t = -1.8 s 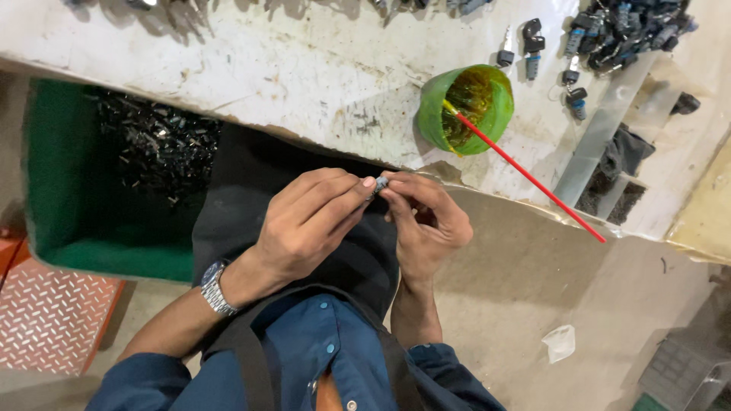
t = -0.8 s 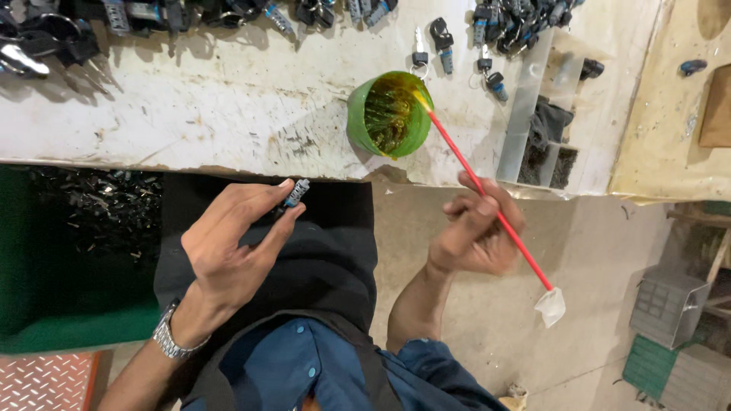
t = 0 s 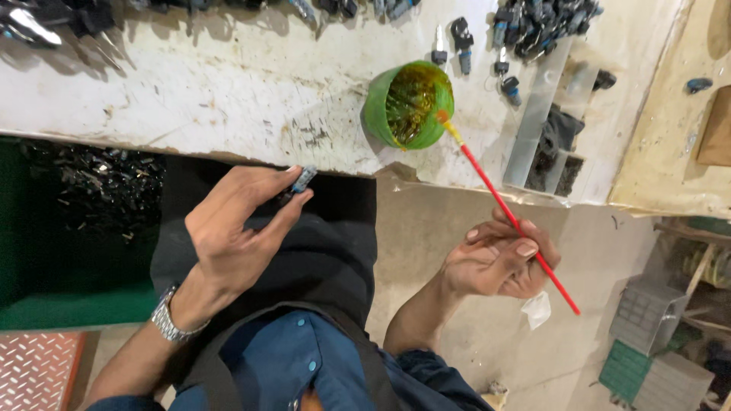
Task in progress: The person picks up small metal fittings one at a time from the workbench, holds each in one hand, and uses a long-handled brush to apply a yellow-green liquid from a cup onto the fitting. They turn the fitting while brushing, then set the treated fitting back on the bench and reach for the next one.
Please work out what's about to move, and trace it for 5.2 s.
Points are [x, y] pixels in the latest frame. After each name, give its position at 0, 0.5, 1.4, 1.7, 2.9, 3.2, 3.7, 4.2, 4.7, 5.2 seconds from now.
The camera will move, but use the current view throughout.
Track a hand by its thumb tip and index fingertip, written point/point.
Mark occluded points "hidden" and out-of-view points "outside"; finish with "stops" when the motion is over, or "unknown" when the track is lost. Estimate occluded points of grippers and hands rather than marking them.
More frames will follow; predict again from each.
red long-handled brush: [508, 212] [444, 209] [473, 153] [473, 153] [473, 153] [473, 153] [527, 182] [545, 211] [457, 207] [440, 209]
lock cylinder with key: [302, 180] [342, 186] [254, 134] hidden hidden hidden hidden hidden hidden hidden
lock cylinder with key: hidden hidden hidden hidden [352, 199] [339, 203] [327, 182] [329, 184] [357, 188] [349, 192]
left hand: [304, 192]/[292, 169] [343, 197]/[332, 174] [267, 160]/[281, 142] [277, 32]/outside [344, 214]/[339, 194] [338, 215]/[332, 188] [325, 197]/[321, 166] [325, 199]/[322, 171] [352, 204]/[347, 177] [347, 207]/[345, 180]
right hand: [538, 253]/[530, 229] [502, 224]/[482, 213] [447, 161]/[441, 156] [343, 189]/[353, 163] [358, 202]/[370, 199] [423, 177]/[437, 173] [558, 206]/[543, 189] [577, 233]/[567, 214] [506, 225]/[489, 211] [493, 229]/[476, 214]

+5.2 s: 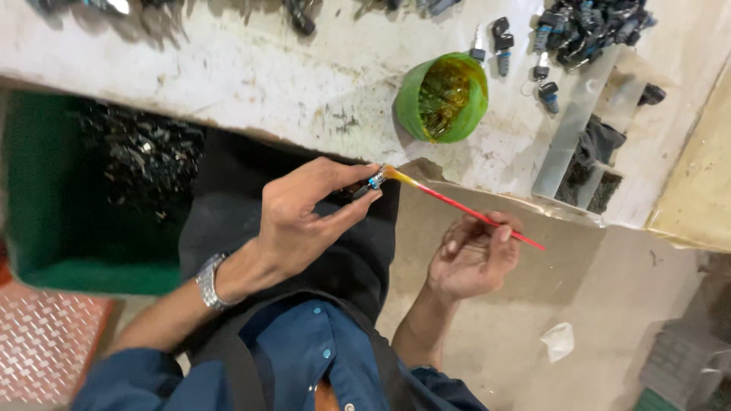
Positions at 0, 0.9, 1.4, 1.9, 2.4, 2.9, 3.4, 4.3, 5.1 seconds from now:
red long-handled brush: [464, 209] [509, 154] [509, 154] [509, 154] [509, 154] [509, 154] [550, 182] [498, 203] [489, 196]
lock cylinder with key: [299, 16] [273, 48] [294, 133] [308, 153] [351, 186] [369, 197] [347, 185] [369, 177] [362, 175]
left hand: [370, 196]/[371, 167] [281, 57]/[269, 33] [299, 147]/[288, 111] [312, 171]/[306, 138] [349, 201]/[341, 176] [356, 213]/[355, 192] [343, 193]/[336, 170] [369, 193]/[364, 169] [362, 193]/[353, 166]
right hand: [518, 237]/[501, 221] [370, 177]/[380, 155] [349, 174]/[362, 134] [361, 173]/[380, 139] [373, 195]/[378, 186] [382, 199]/[396, 195] [582, 202]/[565, 186] [557, 229]/[533, 215] [534, 233]/[515, 213]

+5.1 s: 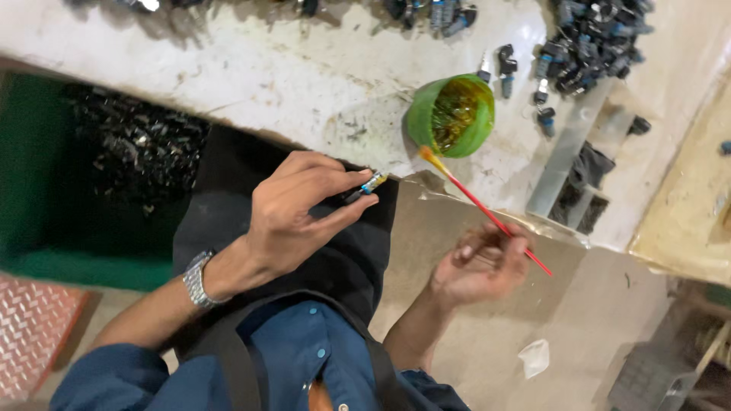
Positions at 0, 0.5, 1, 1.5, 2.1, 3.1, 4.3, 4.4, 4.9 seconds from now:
red long-handled brush: [487, 211] [503, 174] [503, 174] [503, 174] [503, 174] [503, 174] [503, 174] [503, 174] [534, 210]
lock cylinder with key: hidden hidden hidden [230, 128] [364, 196] hidden hidden hidden hidden
lock cylinder with key: hidden hidden hidden hidden hidden hidden [370, 212] [366, 217] [348, 194]
left hand: [367, 200]/[361, 174] [256, 148]/[259, 130] [237, 35]/[232, 1] [252, 147]/[246, 120] [360, 207]/[361, 183] [252, 27]/[230, 6] [355, 220]/[364, 211] [350, 224]/[360, 217] [335, 193]/[351, 198]
right hand: [526, 249]/[509, 228] [478, 178]/[485, 165] [365, 183]/[379, 160] [367, 201]/[371, 191] [376, 197]/[385, 194] [370, 206]/[376, 200] [381, 219]/[396, 214] [376, 219]/[395, 214] [554, 234]/[538, 212]

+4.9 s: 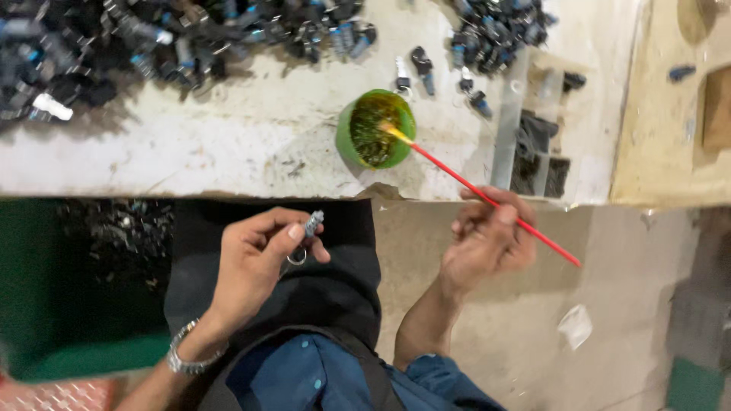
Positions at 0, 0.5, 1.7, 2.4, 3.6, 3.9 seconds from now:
red long-handled brush: [481, 194] [530, 155] [421, 208] [495, 192] [474, 161] [474, 161]
lock cylinder with key: [311, 225] [319, 222] [328, 211] [304, 219] hidden hidden
left hand: [297, 228]/[315, 228] [305, 227]/[320, 224] [315, 211]/[339, 215] [280, 226]/[295, 218] [180, 123]/[139, 101] [176, 104]/[144, 73]
right hand: [509, 210]/[492, 193] [545, 153]/[533, 146] [473, 208]/[452, 207] [547, 211]/[518, 191] [314, 202]/[319, 179] [339, 165]/[341, 157]

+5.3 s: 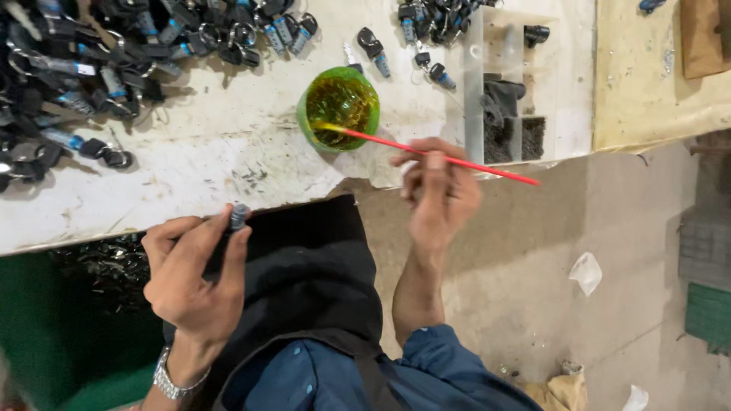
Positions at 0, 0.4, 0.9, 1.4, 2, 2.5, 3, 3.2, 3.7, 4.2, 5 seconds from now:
red long-handled brush: [428, 154] [480, 138] [482, 158] [386, 188] [456, 153] [402, 149] [402, 149] [402, 149] [402, 149] [402, 149] [487, 156]
lock cylinder with key: [238, 218] [259, 215] [291, 210] [283, 207] [133, 240] hidden hidden hidden hidden hidden hidden
lock cylinder with key: [78, 144] [78, 144] [78, 144] [78, 144] [78, 144] [50, 158] [100, 242] [132, 239] [299, 233] [306, 235] [271, 228]
left hand: [242, 229]/[224, 209] [262, 228]/[242, 209] [295, 224]/[277, 203] [296, 218]/[275, 197] [164, 253]/[133, 240] [91, 179]/[90, 159] [143, 231]/[111, 209] [167, 244]/[147, 208] [292, 243]/[300, 220] [292, 247]/[305, 231] [259, 224]/[279, 217]
right hand: [443, 155]/[426, 146] [488, 133]/[472, 124] [540, 159]/[507, 157] [440, 185]/[419, 179] [484, 153]/[466, 142] [364, 190]/[361, 194] [275, 222]/[274, 185] [276, 217]/[269, 189] [323, 226]/[324, 223] [319, 231]/[327, 219] [547, 177]/[520, 158]

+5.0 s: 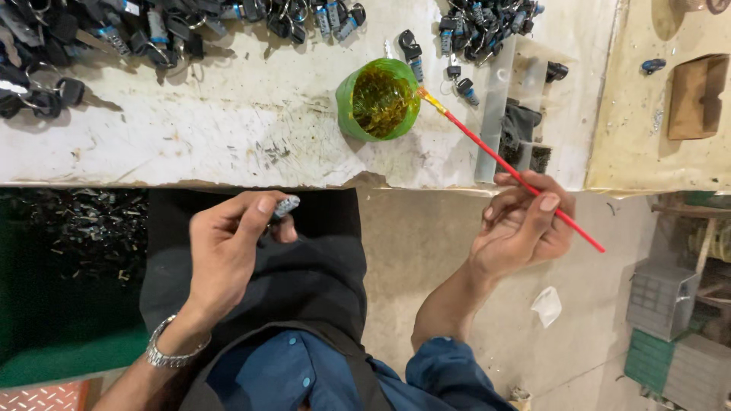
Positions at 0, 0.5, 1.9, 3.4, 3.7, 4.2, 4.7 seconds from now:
red long-handled brush: [511, 170] [536, 159] [434, 181] [460, 152] stops
lock cylinder with key: [283, 208] [279, 197] [269, 201] hidden hidden hidden hidden
lock cylinder with key: hidden hidden hidden [165, 115] [181, 114] [269, 184] [309, 205]
left hand: [269, 202]/[288, 199] [283, 210]/[278, 179] [273, 212]/[256, 191] [171, 130]/[134, 107] [190, 127]/[172, 108] [275, 200]/[257, 172] [302, 226]/[292, 206]
right hand: [559, 200]/[534, 178] [570, 158]/[541, 148] [495, 206]/[468, 192] [301, 194]/[305, 164] [324, 184]/[324, 177] [328, 174]/[327, 164] [325, 206]/[331, 200]

